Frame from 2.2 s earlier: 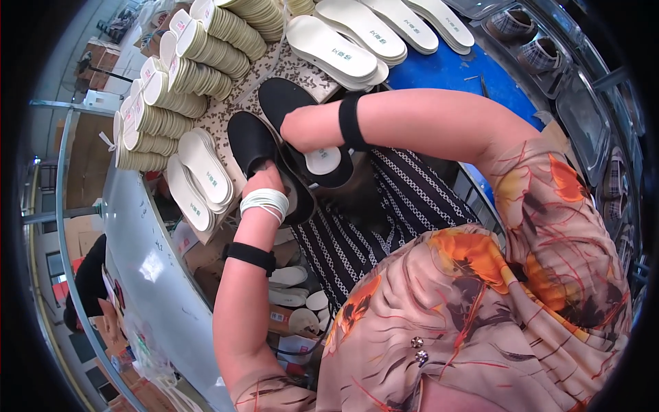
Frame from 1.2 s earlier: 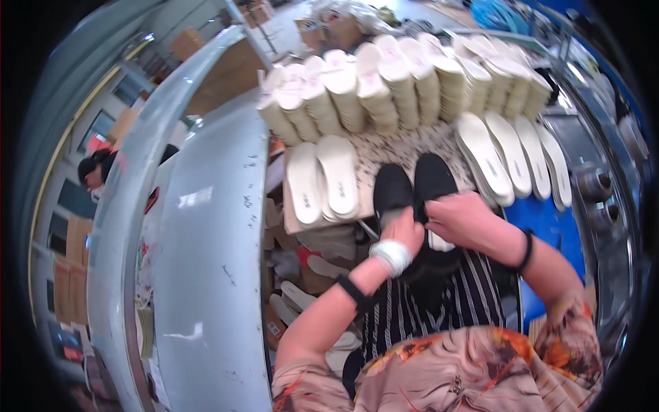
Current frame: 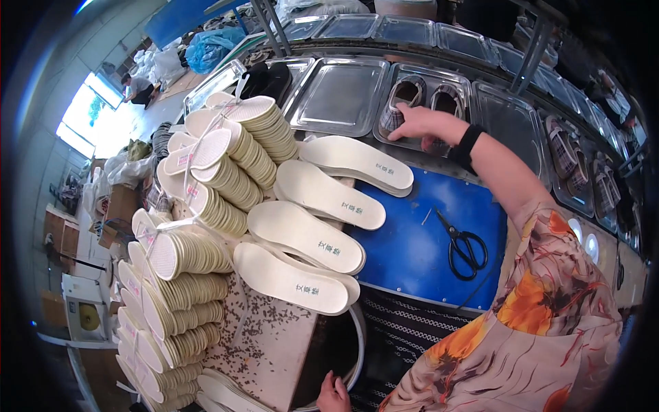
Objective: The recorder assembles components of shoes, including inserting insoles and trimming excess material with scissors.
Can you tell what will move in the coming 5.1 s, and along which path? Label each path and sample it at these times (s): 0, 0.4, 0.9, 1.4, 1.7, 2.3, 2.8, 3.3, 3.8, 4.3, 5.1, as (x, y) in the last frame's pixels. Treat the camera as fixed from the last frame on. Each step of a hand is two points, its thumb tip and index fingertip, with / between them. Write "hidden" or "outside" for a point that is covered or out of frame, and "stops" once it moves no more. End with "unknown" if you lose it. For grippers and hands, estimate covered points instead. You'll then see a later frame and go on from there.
pair of gray plaid shoes: (422, 108) (420, 105) (427, 115) (296, 377) (307, 384) (305, 381) outside outside outside outside outside
black-handled scissors: (460, 245) (460, 245) (460, 245) (460, 245) (460, 245) (464, 232) outside (371, 396) (387, 395) (369, 410) outside
left hand: (343, 380)/(335, 371) (329, 376)/(325, 370) (333, 370)/(330, 366) (303, 401)/(304, 384) outside (301, 392)/(300, 387) outside outside outside outside outside
right hand: (395, 137)/(403, 106) (388, 117)/(394, 98) (425, 94)/(428, 99) (365, 411)/(358, 410) (404, 317)/(388, 300) (465, 226)/(462, 213) (385, 411)/(351, 391) (395, 394)/(368, 379) (409, 395)/(384, 383) (388, 404)/(365, 396) (387, 408)/(362, 408)

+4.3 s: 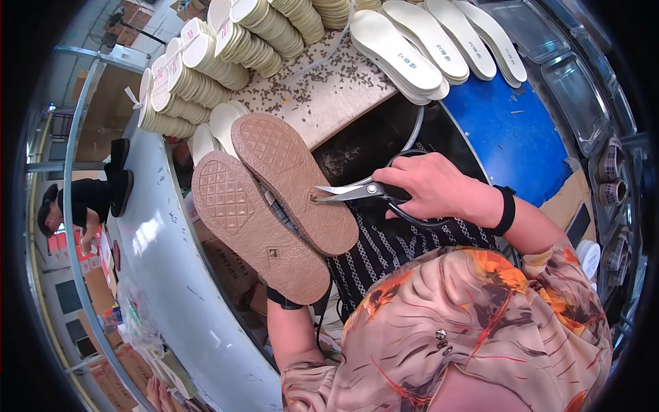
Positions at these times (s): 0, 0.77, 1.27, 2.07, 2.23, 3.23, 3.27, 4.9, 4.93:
pair of gray plaid shoes: (276, 206) (297, 190) (325, 147) (335, 148) (337, 142) hidden hidden hidden hidden
pair of red plaid shoes: (612, 175) (612, 175) (612, 175) (612, 175) (612, 175) hidden hidden (615, 113) (612, 102)
black-handled scissors: (381, 191) (371, 201) (517, 146) (547, 148) stops
left hand: (291, 223)/(310, 215) (301, 224)/(319, 211) (327, 154)/(306, 151) (367, 205)/(344, 204) (371, 202)/(354, 201) unknown
right hand: (393, 210)/(382, 180) (392, 211)/(373, 187) (504, 141)/(505, 138) (423, 157)/(418, 138) (428, 156)/(421, 135) (375, 211)/(353, 194) (376, 213)/(355, 196) (618, 102)/(616, 110) (615, 95)/(612, 101)

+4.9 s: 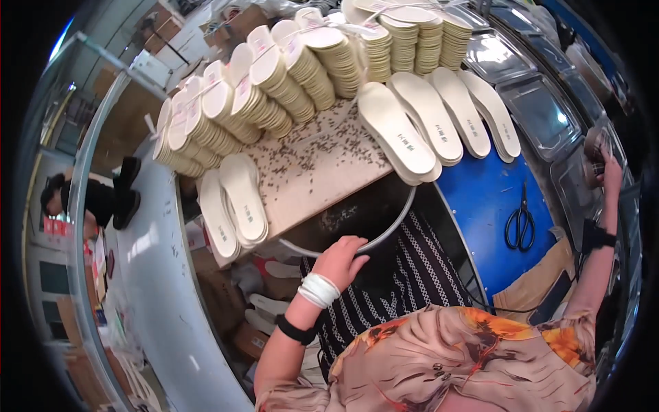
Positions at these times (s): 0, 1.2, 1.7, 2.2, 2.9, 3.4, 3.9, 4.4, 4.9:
pair of red plaid shoes: (595, 158) (322, 208) (305, 274) (302, 273) (272, 264) (286, 261) (299, 257) (324, 216) (335, 224)
black-handled scissors: (520, 221) (517, 204) (406, 250) (364, 265) (359, 276) (357, 272) (357, 279) (519, 209) hidden
left hand: (366, 260)/(365, 239) (314, 214)/(310, 223) (299, 287)/(301, 271) (298, 294)/(291, 276) (268, 287)/(288, 277) (271, 277)/(296, 262) (270, 255)/(295, 236) (317, 238)/(304, 223) (213, 234)/(209, 223)
right hand: (599, 149)/(596, 154) (518, 212)/(526, 200) (415, 261)/(402, 228) (381, 282)/(372, 247) (373, 289)/(366, 257) (370, 284)/(365, 255) (377, 285)/(371, 261) (519, 205)/(528, 197) (296, 177)/(294, 159)

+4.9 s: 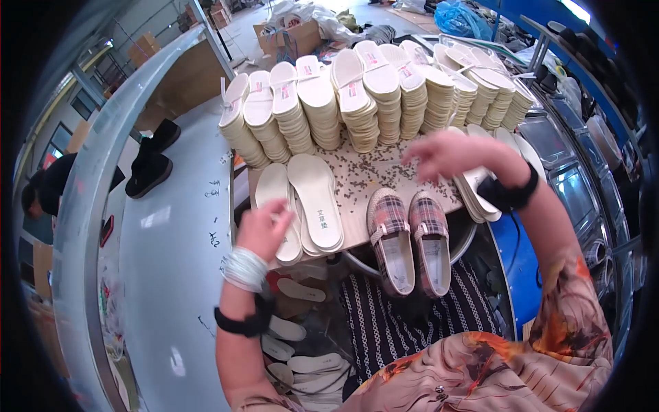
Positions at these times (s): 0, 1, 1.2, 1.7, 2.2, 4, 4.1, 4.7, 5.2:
pair of gray plaid shoes: (599, 257) hidden hidden hidden hidden (595, 226) (592, 226) (586, 207) (465, 233)
left hand: (290, 215)/(284, 203) (286, 92)/(286, 84) (284, 95)/(288, 86) (263, 107)/(267, 83) (279, 109)/(272, 101) (429, 275)/(432, 252) (429, 275)/(432, 253) (422, 301)/(416, 285) (402, 236)/(377, 227)
right hand: (422, 180)/(412, 163) (324, 90)/(316, 88) (321, 94)/(318, 91) (328, 90)/(317, 87) (338, 83)/(318, 72) (596, 232)/(604, 219) (600, 237)/(611, 224) (596, 197)/(592, 204) (433, 283)/(446, 279)

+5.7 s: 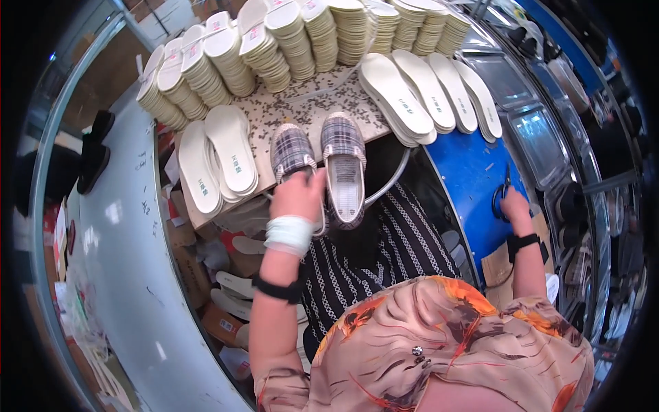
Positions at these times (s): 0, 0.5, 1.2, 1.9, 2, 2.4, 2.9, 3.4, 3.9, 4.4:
pair of gray plaid shoes: (319, 170) (318, 173) (303, 245) (260, 231) (259, 226) (261, 226) (275, 214) (283, 212) (311, 178) (316, 184)
black-handled scissors: (504, 194) (511, 185) (382, 202) (386, 223) (376, 227) (360, 223) (368, 215) (364, 228) (413, 196) (337, 173)
left hand: (322, 173)/(304, 180) (304, 186)/(300, 192) (283, 260)/(285, 244) (247, 226)/(261, 217) (255, 227)/(271, 217) (270, 224)/(286, 213) (272, 249)/(291, 234) (273, 214)/(294, 200) (306, 176)/(295, 178) (279, 196)/(274, 197)
right hand: (506, 196)/(510, 194) (511, 192)/(514, 174) (385, 225)/(378, 195) (391, 244)/(384, 213) (384, 249)/(378, 217) (372, 247)/(361, 213) (376, 237)/(370, 210) (373, 242)/(364, 218) (408, 211)/(405, 199) (359, 175)/(356, 171)

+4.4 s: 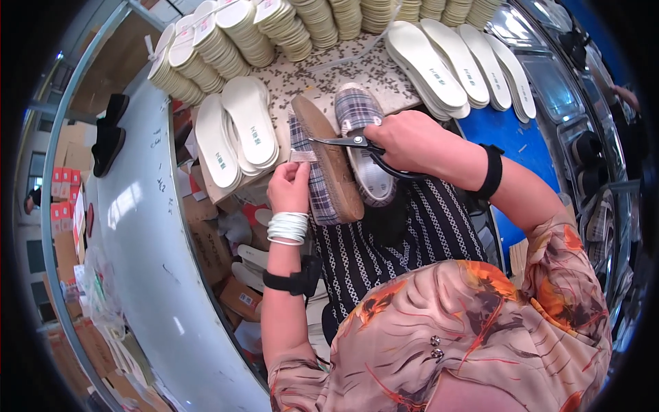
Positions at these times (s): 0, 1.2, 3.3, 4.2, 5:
pair of gray plaid shoes: (343, 154) (343, 149) (346, 145) (346, 145) (345, 128)
white insole: hidden hidden (182, 42) (242, 241) (331, 155)
white insole: hidden hidden (230, 11) (453, 79) (373, 139)
left hand: (303, 166)/(298, 168) (321, 169)/(317, 169) (191, 65)/(182, 63) (183, 199)/(201, 189) (361, 191)/(348, 179)
right hand: (389, 146)/(385, 141) (388, 145)/(382, 136) (249, 29)/(241, 21) outside (390, 180)/(384, 173)

